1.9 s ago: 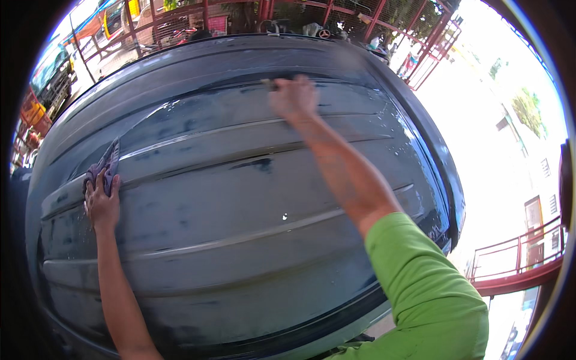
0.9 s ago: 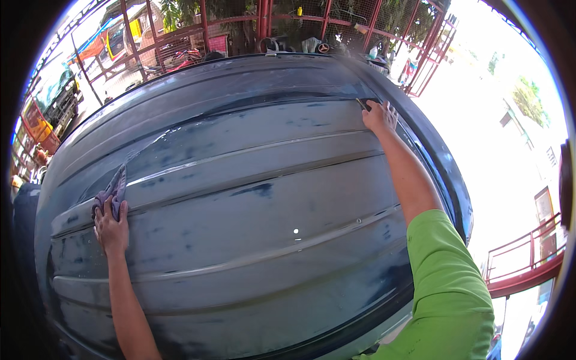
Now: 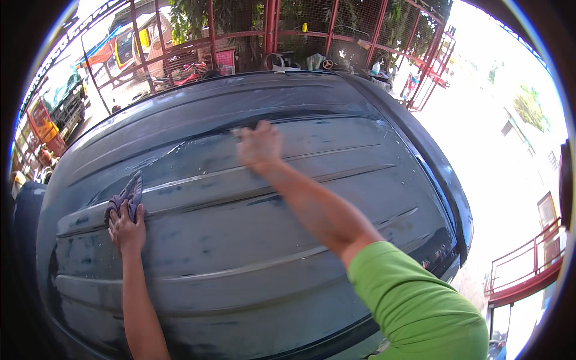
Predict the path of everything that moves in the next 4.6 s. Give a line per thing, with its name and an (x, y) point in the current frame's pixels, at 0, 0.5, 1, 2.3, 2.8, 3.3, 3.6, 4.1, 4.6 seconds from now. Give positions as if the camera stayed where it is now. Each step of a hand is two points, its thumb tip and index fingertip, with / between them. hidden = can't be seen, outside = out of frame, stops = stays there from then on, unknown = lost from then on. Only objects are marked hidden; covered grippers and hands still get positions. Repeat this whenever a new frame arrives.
black and yellow sanding block: (245, 131) (352, 119) (327, 119) (373, 128) (333, 128) (265, 142) (352, 131) (375, 131) (244, 130)
left hand: (139, 207)/(122, 202) (152, 201)/(132, 198) (152, 205)/(134, 198) (130, 215)/(112, 210) (132, 215)/(116, 209) (131, 215)/(114, 208) (129, 216)/(112, 212) (133, 216)/(114, 213) (141, 218)/(123, 208)
right hand: (254, 139)/(257, 135) (329, 126)/(333, 118) (312, 131)/(312, 119) (349, 125)/(352, 121) (319, 127)/(322, 126) (278, 131)/(282, 126) (334, 127)/(338, 125) (362, 120)/(365, 119) (247, 140)/(247, 133)

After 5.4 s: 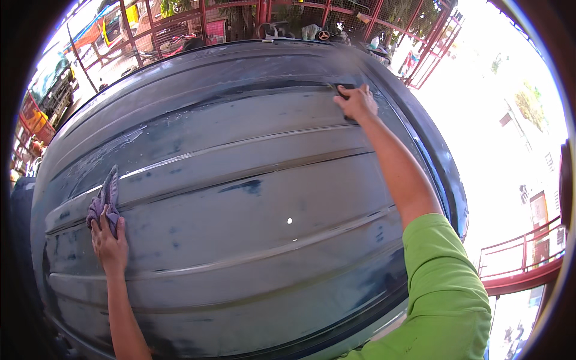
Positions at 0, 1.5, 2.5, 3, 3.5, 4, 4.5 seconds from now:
purple cloth: (105, 201) (103, 203) (103, 201) (104, 203) (102, 202) (106, 203) (110, 213)
black and yellow sanding block: (346, 94) (293, 92) (324, 89) (326, 87) (368, 94) (224, 141) (385, 112)
left hand: (117, 220)/(103, 209) (114, 220)/(97, 211) (115, 220)/(95, 212) (118, 218)/(101, 208) (114, 218)/(97, 208) (114, 217)/(93, 206) (124, 230)/(101, 213)
right hand: (314, 99)/(319, 87) (301, 111)/(292, 100) (305, 104)/(303, 91) (313, 102)/(310, 91) (352, 104)/(352, 95) (246, 152)/(233, 139) (374, 120)/(374, 108)

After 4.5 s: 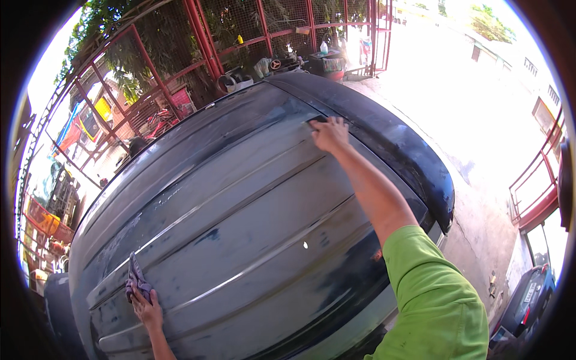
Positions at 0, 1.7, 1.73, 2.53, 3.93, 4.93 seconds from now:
purple cloth: (137, 282) (130, 298) (131, 296) (133, 295) (133, 296) (140, 283)
black and yellow sanding block: (318, 123) (315, 113) (306, 108) (349, 123) (333, 111) (161, 235)
left hand: (151, 291)/(130, 283) (138, 308)/(124, 298) (138, 308)/(124, 298) (141, 307)/(127, 298) (141, 308)/(128, 298) (155, 292)/(136, 286)
right hand: (310, 136)/(308, 125) (318, 122)/(308, 114) (311, 115)/(303, 108) (348, 130)/(337, 120) (333, 119)/(325, 110) (170, 248)/(160, 239)

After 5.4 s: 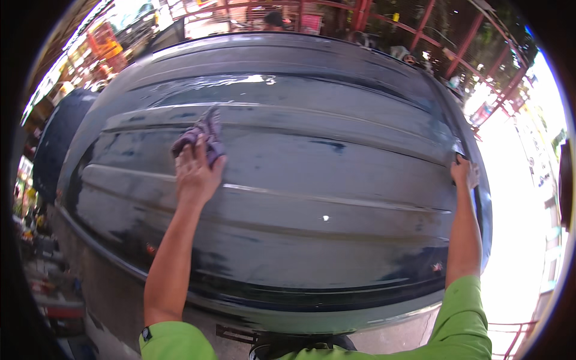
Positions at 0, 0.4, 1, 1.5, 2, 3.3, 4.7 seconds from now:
purple cloth: (202, 137) (211, 146) (394, 180) (210, 245) (202, 255) (197, 253) (373, 281)
black and yellow sanding block: (459, 162) (291, 132) (440, 164) (254, 129) (401, 155) (390, 148) (418, 194)
left hand: (221, 158)/(200, 135) (223, 163)/(205, 149) (386, 188)/(385, 176) (219, 260)/(204, 261) (210, 273)/(195, 268) (200, 272)/(186, 263) (416, 209)/(444, 172)
right hand: (449, 161)/(455, 154) (302, 150)/(297, 131) (436, 172)/(441, 160) (255, 141)/(249, 131) (388, 165)/(391, 150) (378, 159)/(379, 142) (418, 202)/(411, 186)

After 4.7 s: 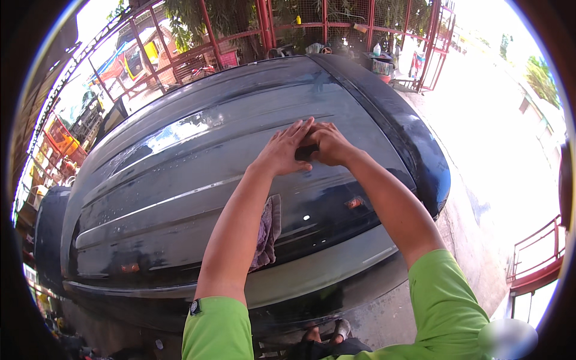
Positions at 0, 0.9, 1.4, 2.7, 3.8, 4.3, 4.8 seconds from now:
black and yellow sanding block: (306, 150) (330, 137) (297, 145) (316, 142) (353, 165) (163, 196) (350, 141)
left hand: (308, 163)/(312, 117) (309, 162)/(325, 153) (265, 168)/(286, 159) (282, 164)/(302, 153) (314, 186)/(337, 178) (171, 211)/(167, 191) (351, 159)/(353, 145)
right hand: (317, 158)/(300, 148) (414, 143)/(416, 134) (413, 142)/(416, 132) (405, 139)/(414, 128) (409, 137)/(415, 127) (414, 138)/(419, 132) (413, 135)/(418, 130)

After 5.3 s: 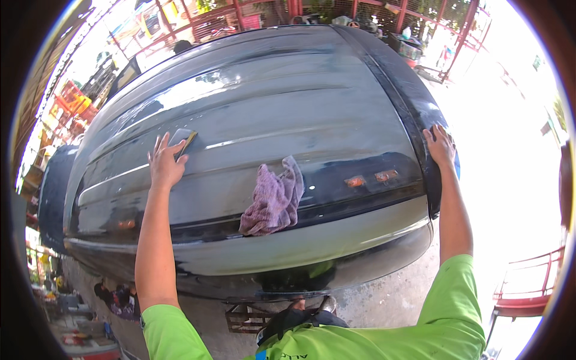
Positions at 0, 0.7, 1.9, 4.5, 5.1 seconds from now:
purple cloth: (273, 198) (273, 198) (273, 198) (91, 239) (96, 228)
black and yellow sanding block: (182, 142) (180, 153) (180, 153) (172, 149) (169, 179)
left hand: (185, 157)/(182, 140) (365, 130)/(365, 90) (227, 199)/(211, 175) (101, 229)/(93, 227) (104, 226)/(98, 222)
right hand: (425, 131)/(435, 126) (425, 135)/(437, 128) (421, 125)/(432, 120) (149, 167)/(172, 140) (169, 197)/(171, 177)

